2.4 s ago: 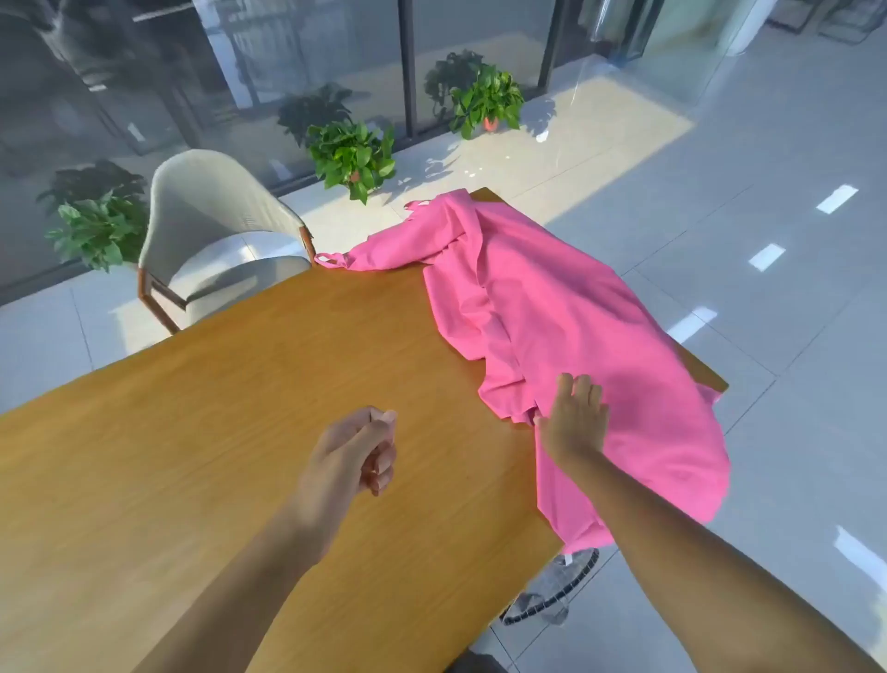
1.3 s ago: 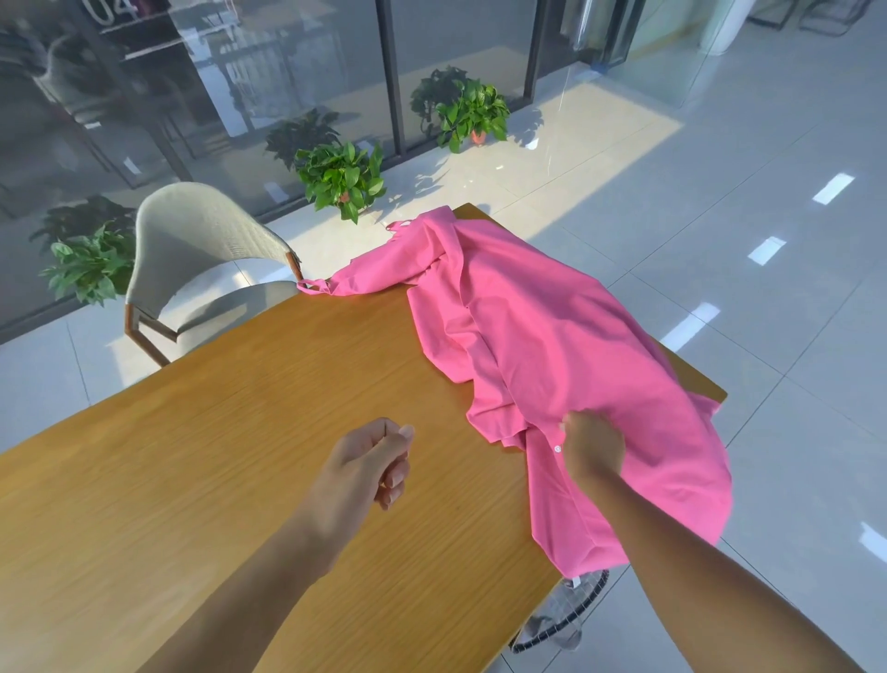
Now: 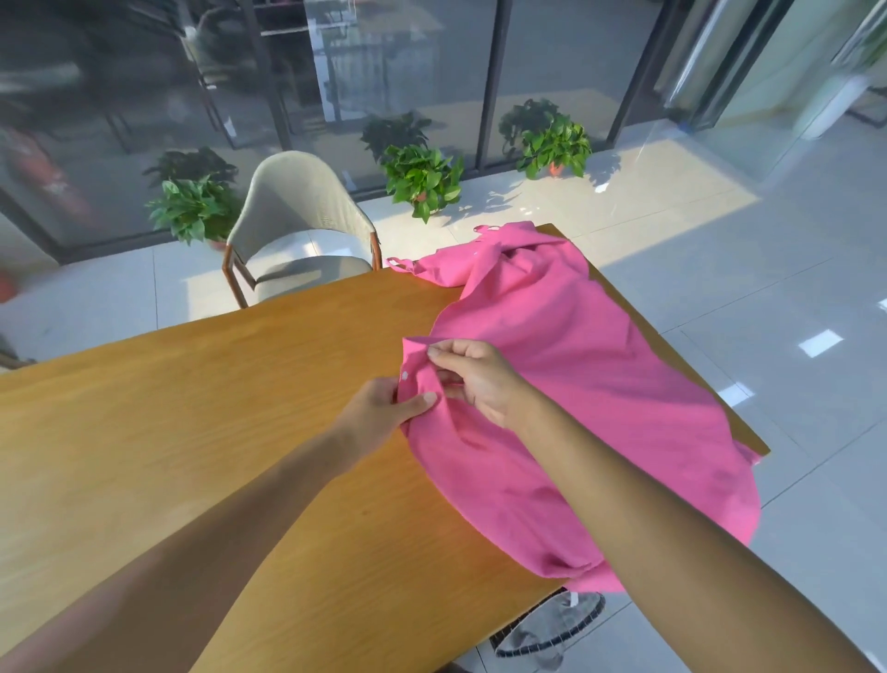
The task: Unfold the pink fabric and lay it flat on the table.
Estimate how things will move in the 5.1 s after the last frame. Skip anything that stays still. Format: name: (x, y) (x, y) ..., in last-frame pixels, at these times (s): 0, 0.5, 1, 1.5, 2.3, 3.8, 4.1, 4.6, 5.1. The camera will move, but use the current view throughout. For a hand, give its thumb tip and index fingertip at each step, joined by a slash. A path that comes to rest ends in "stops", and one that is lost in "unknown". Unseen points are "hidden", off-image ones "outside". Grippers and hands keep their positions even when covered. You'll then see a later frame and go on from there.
pink fabric sheet: (568, 402) (417, 406) (326, 441) (287, 459) (90, 499) (182, 569) outside (260, 653) (278, 553)
left hand: (438, 394)/(439, 399) (223, 456)/(227, 466) (30, 468)/(62, 456) outside/(28, 482) outside outside outside outside (175, 547)/(188, 505)
right hand: (431, 355)/(421, 359) (242, 397)/(231, 401) (322, 530)/(337, 484) (324, 528)/(331, 516) outside/(10, 573) (344, 641)/(350, 634) outside outside/(428, 644) (389, 546)/(396, 512)

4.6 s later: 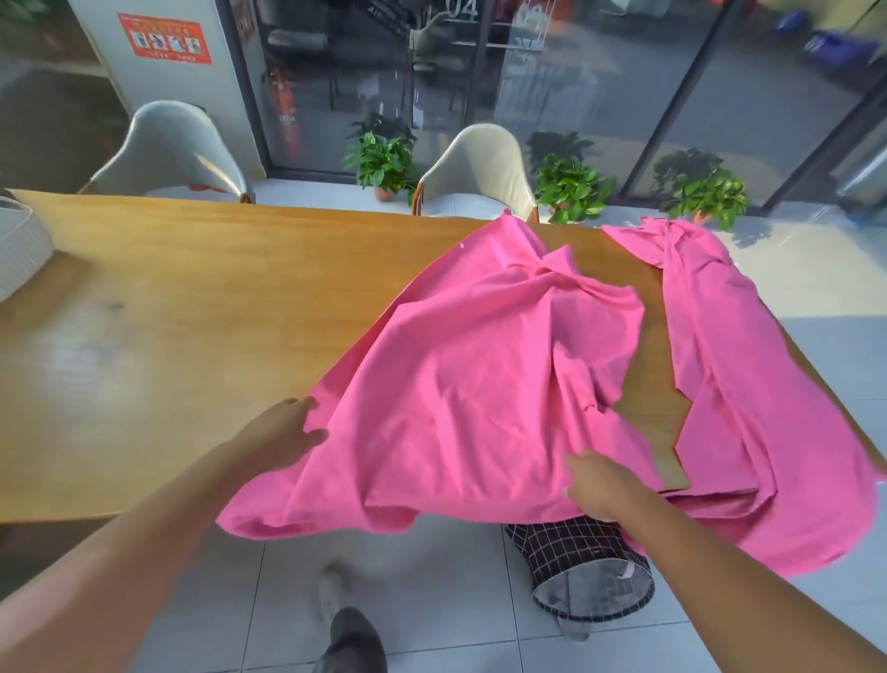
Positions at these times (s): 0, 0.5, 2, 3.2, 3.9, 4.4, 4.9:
pink fabric sheet: (478, 389) (477, 363) (471, 351) (395, 357) (339, 327) (313, 317) (290, 308)
left hand: (322, 429)/(314, 402) (405, 330)/(411, 313) (348, 399)/(307, 401) (289, 316)/(237, 307) (281, 281)/(274, 252) (271, 278)/(269, 258) (172, 237)/(161, 233)
right hand: (568, 484)/(566, 462) (549, 390)/(555, 373) (373, 312)/(377, 313) (429, 273)/(444, 262) (301, 224)/(318, 222) (275, 224)/(285, 219) (250, 236)/(261, 233)

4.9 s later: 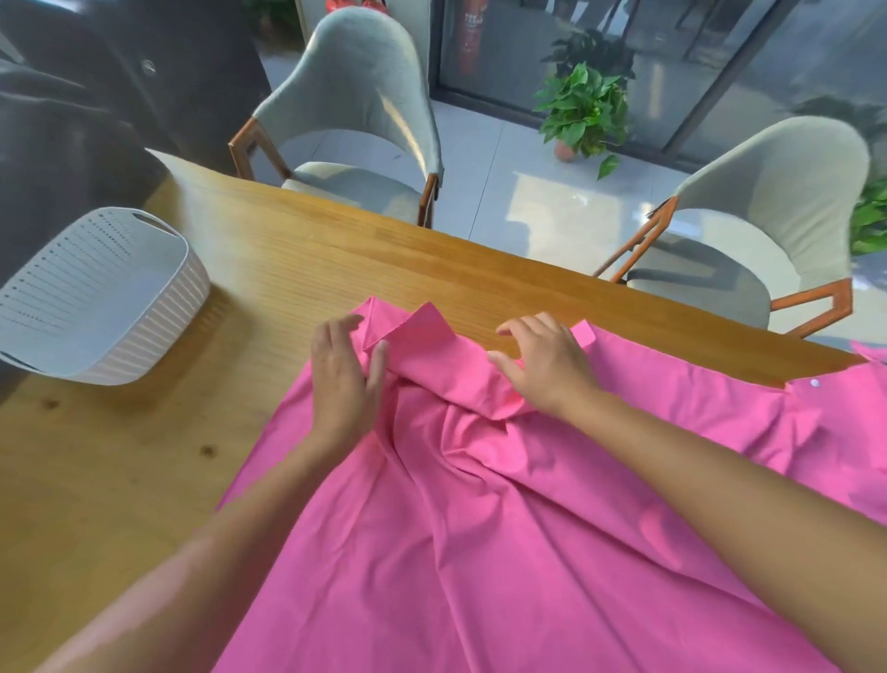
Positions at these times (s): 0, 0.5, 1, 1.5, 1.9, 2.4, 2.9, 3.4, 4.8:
pink fabric sheet: (554, 555) (541, 543) (533, 495) (572, 482) (557, 475) (598, 480) (682, 497) (737, 490) (731, 539)
left hand: (379, 342)/(361, 325) (416, 337)/(407, 329) (412, 260)/(411, 258) (420, 268)/(401, 228) (434, 304)/(414, 267) (635, 375)/(626, 325) (741, 396)/(762, 371) (791, 343)/(785, 345) outside
right hand: (490, 354)/(502, 340) (473, 390)/(488, 370) (493, 300)/(503, 300) (556, 306)/(556, 297) (593, 366)/(619, 336) (763, 382)/(775, 364) outside outside outside

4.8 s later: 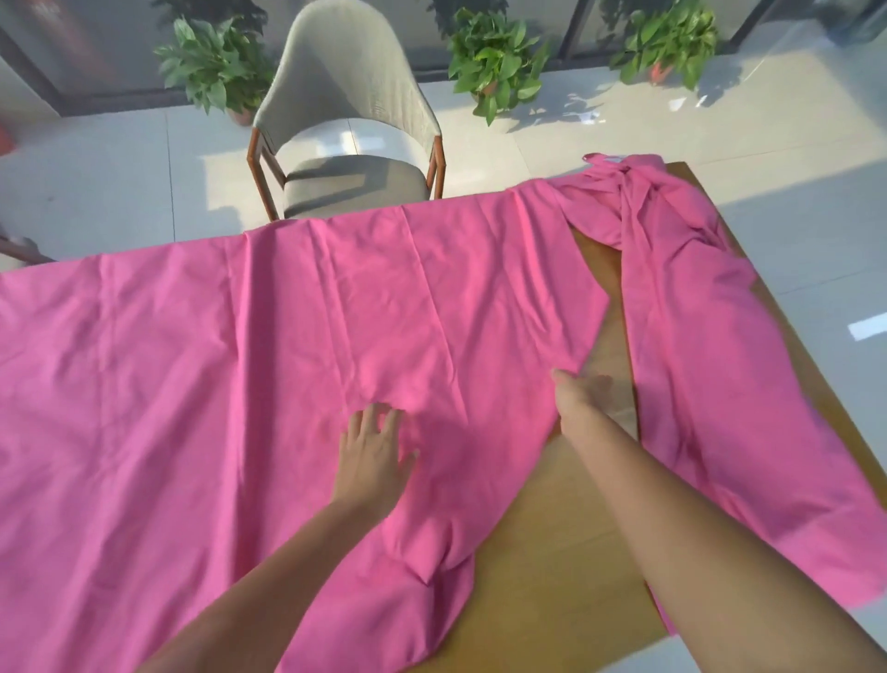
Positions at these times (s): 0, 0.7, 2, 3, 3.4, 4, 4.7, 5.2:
pink fabric sheet: (222, 444) (241, 429) (209, 442) (139, 501) (159, 488) (197, 482) (271, 539) (265, 579)
left hand: (415, 453)/(404, 418) (437, 423)/(441, 434) (393, 411)/(405, 421) (418, 587)/(408, 601) (416, 623)/(412, 612) (412, 639)/(424, 620) outside outside
right hand: (551, 371)/(584, 382) (468, 419)/(474, 436) (425, 492)/(424, 518) (462, 505)/(457, 483) (545, 456)/(585, 419) (701, 537)/(723, 490) (744, 632)/(708, 570) (678, 650)/(695, 595)

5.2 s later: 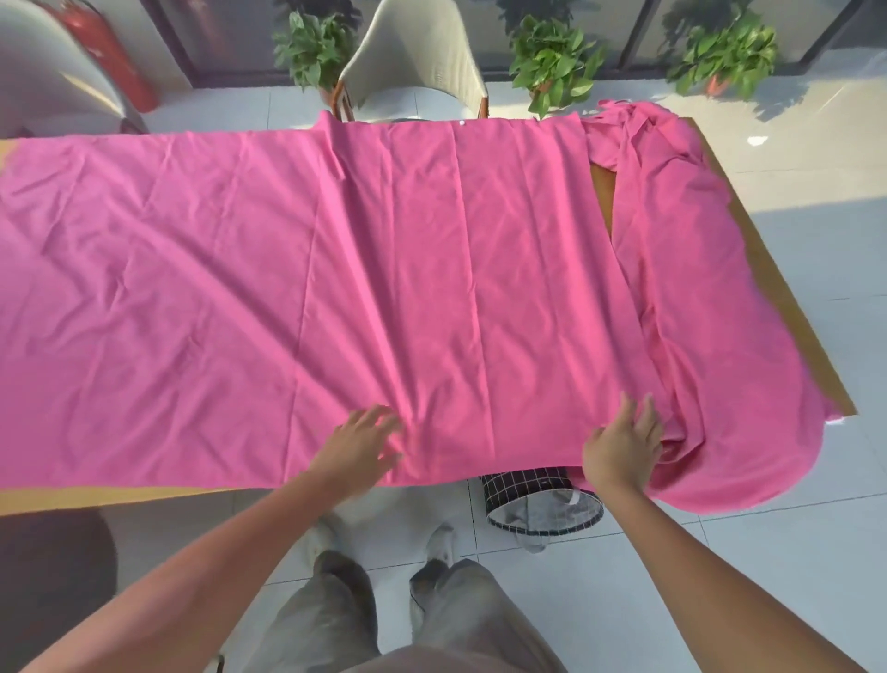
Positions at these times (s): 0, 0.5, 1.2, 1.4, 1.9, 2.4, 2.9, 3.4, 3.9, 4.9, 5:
pink fabric sheet: (305, 305) (283, 310) (203, 304) (193, 307) (154, 316) (122, 344) (158, 332) (175, 326) (201, 301) (174, 308) (176, 305)
left hand: (396, 452)/(401, 430) (164, 435)/(165, 413) outside outside outside outside outside outside outside (55, 187)/(42, 165) (102, 186)/(94, 162)
right hand: (602, 437)/(622, 400) (391, 393)/(396, 361) (153, 481)/(162, 467) (154, 473)/(162, 472) (132, 479)/(129, 479) (53, 513)/(70, 506) (127, 493)/(149, 430) (141, 423)/(167, 382) (161, 308)/(181, 275) (219, 243)/(246, 214) (264, 239)/(292, 211)

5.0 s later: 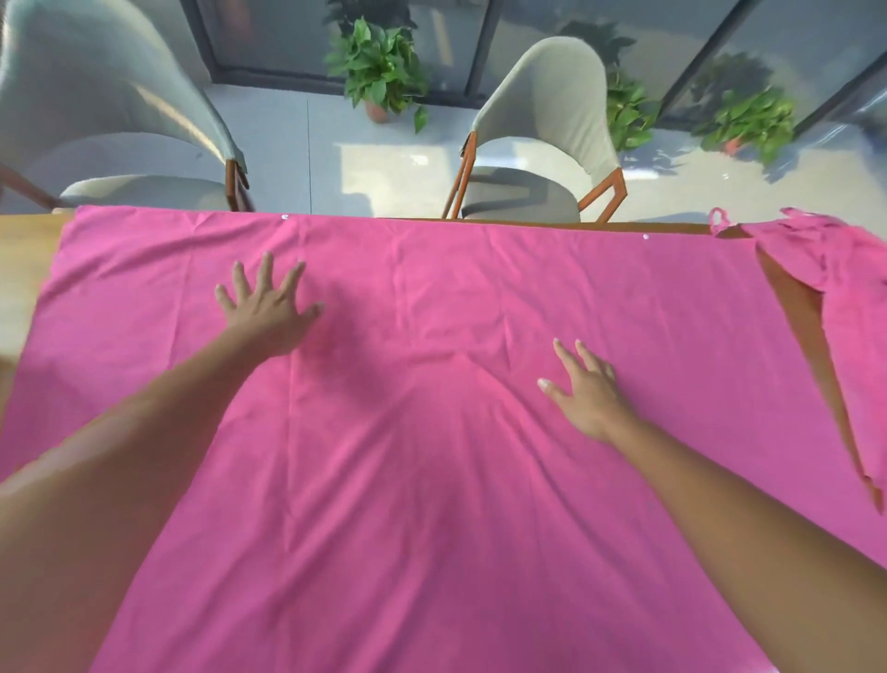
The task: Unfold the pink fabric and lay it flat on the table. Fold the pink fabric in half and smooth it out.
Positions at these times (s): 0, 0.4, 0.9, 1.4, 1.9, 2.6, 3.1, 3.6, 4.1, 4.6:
pink fabric sheet: (409, 451) (504, 402) (525, 374) (515, 376) (539, 408) (571, 475) (632, 500) (725, 531) (832, 557) (835, 563)
left hand: (326, 302)/(301, 263) (537, 295)/(525, 267) (581, 272)/(565, 244) (576, 264)/(561, 236) (589, 368)/(565, 328) (681, 568)/(643, 509) (765, 629)/(722, 578) (878, 639)/(836, 573) outside outside
right hand: (542, 381)/(560, 342) (706, 322)/(719, 294) (707, 283)/(715, 264) (704, 267)/(711, 250) (738, 351)/(754, 325) (844, 584)/(859, 534) outside outside outside outside

